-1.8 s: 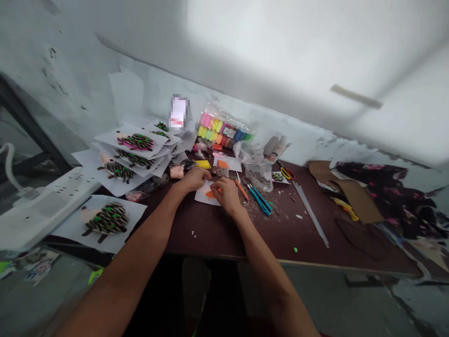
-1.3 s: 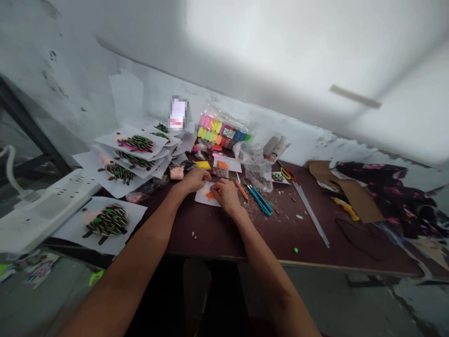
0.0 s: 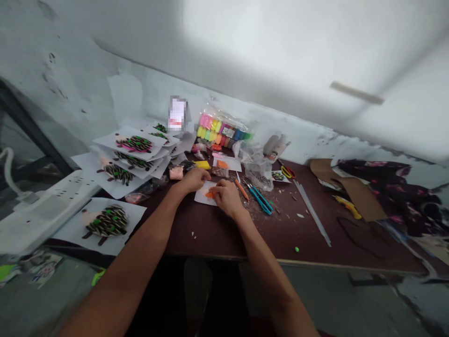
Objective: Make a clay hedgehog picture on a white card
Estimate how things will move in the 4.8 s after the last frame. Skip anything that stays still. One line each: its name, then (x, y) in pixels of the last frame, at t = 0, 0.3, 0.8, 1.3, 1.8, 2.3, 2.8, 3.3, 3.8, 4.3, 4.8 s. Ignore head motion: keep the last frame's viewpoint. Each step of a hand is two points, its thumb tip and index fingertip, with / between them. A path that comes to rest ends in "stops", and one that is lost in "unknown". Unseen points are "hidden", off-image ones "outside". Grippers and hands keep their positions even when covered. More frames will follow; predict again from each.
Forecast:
black clay block in plastic wrapper: hidden hidden hidden hidden hidden hidden hidden hidden hidden (211, 165) (219, 175)
left hand: (200, 180)/(210, 179) (200, 181)/(210, 180) (201, 178)/(208, 178) (196, 189)/(198, 188) (196, 180)/(200, 182) (198, 176)/(208, 172) (198, 170)/(205, 167) (196, 167)/(203, 161) (190, 167)/(192, 165) (208, 156)/(205, 155) (223, 174)/(223, 164)
right hand: (215, 192)/(208, 191) (217, 191)/(208, 188) (226, 186)/(219, 183) (233, 180)/(229, 181) (239, 179)/(235, 186) (232, 185)/(229, 187) (226, 190)/(219, 191) (231, 188)/(224, 188) (231, 186)/(225, 185) (231, 181)/(227, 183) (224, 180)/(223, 181)

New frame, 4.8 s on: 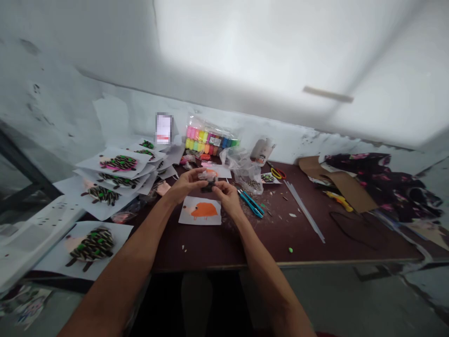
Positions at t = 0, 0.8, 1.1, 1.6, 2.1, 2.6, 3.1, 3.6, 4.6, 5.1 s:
black clay block in plastic wrapper: (206, 183) (196, 180) stops
left hand: (209, 182)/(210, 173) (209, 183)/(206, 181) (206, 183)/(201, 181) (206, 180)/(202, 180) (202, 186)/(200, 178) (205, 184)/(200, 179) (203, 186)/(199, 179) (204, 185)/(199, 182) stops
right hand: (211, 188)/(211, 189) (209, 179)/(209, 180) (208, 179)/(210, 182) (211, 181)/(206, 182) (206, 186)/(205, 187) stops

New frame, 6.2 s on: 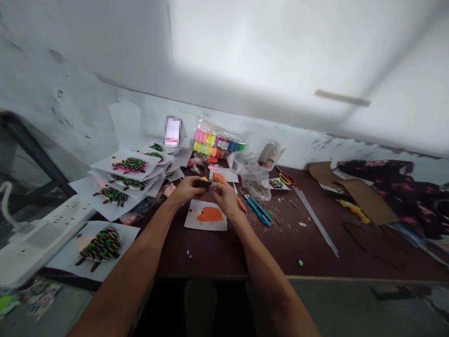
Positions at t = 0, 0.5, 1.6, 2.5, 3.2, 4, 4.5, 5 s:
black clay block in plastic wrapper: (202, 184) (202, 184) (192, 178) hidden hidden hidden hidden hidden
left hand: (210, 191)/(207, 184) (211, 191)/(207, 184) (193, 181)/(193, 175) (220, 195)/(218, 188) (216, 184)/(214, 184) (217, 187)/(213, 189) (219, 185)/(214, 194) (220, 192)/(217, 197)
right hand: (213, 191)/(208, 190) (212, 192)/(210, 193) (218, 184)/(222, 187) (222, 189)/(217, 191) (219, 190)/(216, 189) (219, 190)/(220, 193) (212, 194)/(211, 192) (216, 192)/(214, 195)

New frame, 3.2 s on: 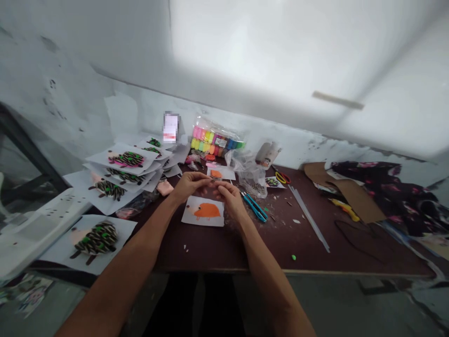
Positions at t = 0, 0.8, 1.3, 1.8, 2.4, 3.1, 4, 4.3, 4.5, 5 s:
left hand: (213, 180)/(211, 180) (215, 183)/(211, 185) (217, 181)/(211, 190) (218, 188)/(214, 193) (212, 181)/(206, 183) (219, 183)/(216, 194) (217, 182)/(220, 193) (217, 190)/(215, 191) (216, 184)/(215, 186) (219, 186)/(219, 190)
right hand: (217, 186)/(214, 185) (217, 186)/(217, 189) (210, 190)/(209, 188) (213, 189)/(212, 191) (220, 183)/(222, 189) (213, 189)/(217, 186) (214, 189)/(219, 182) (218, 186)/(220, 182) (220, 185)/(220, 187) (213, 189)/(215, 192)

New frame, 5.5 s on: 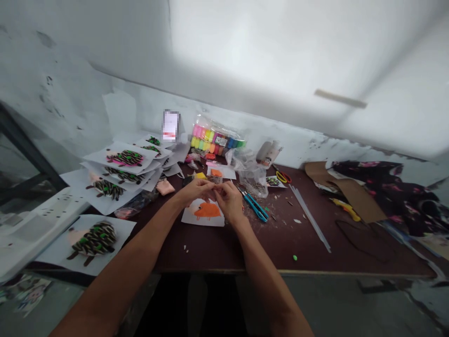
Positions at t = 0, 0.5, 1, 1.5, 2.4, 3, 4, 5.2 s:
white card with orange clay hedgehog: (204, 212) (204, 212) (204, 212) (204, 212) (204, 213) (203, 212) (203, 203) (208, 203)
left hand: (219, 185)/(217, 193) (218, 191)/(212, 191) (217, 192)/(215, 193) (214, 190)/(214, 191) (203, 194)/(208, 194) (195, 196)/(197, 198) (204, 192)/(208, 186) (213, 213)/(218, 197)
right hand: (216, 190)/(213, 190) (217, 187)/(215, 188) (217, 188)/(215, 192) (215, 190)/(213, 189) (222, 207)/(220, 209) (225, 200)/(223, 202) (221, 203)/(219, 206) (219, 206)/(216, 208)

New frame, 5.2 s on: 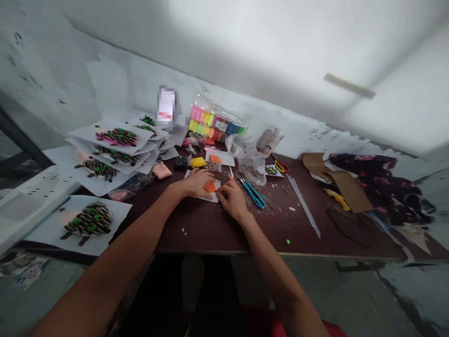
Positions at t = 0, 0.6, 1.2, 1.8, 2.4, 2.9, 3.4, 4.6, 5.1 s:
left hand: (211, 198)/(217, 183) (211, 197)/(216, 180) (211, 198)/(216, 180) (211, 198)/(216, 180) (211, 198)/(216, 180) (211, 197)/(219, 179) (204, 185)/(211, 172) (209, 196)/(216, 180) (209, 195)/(217, 179)

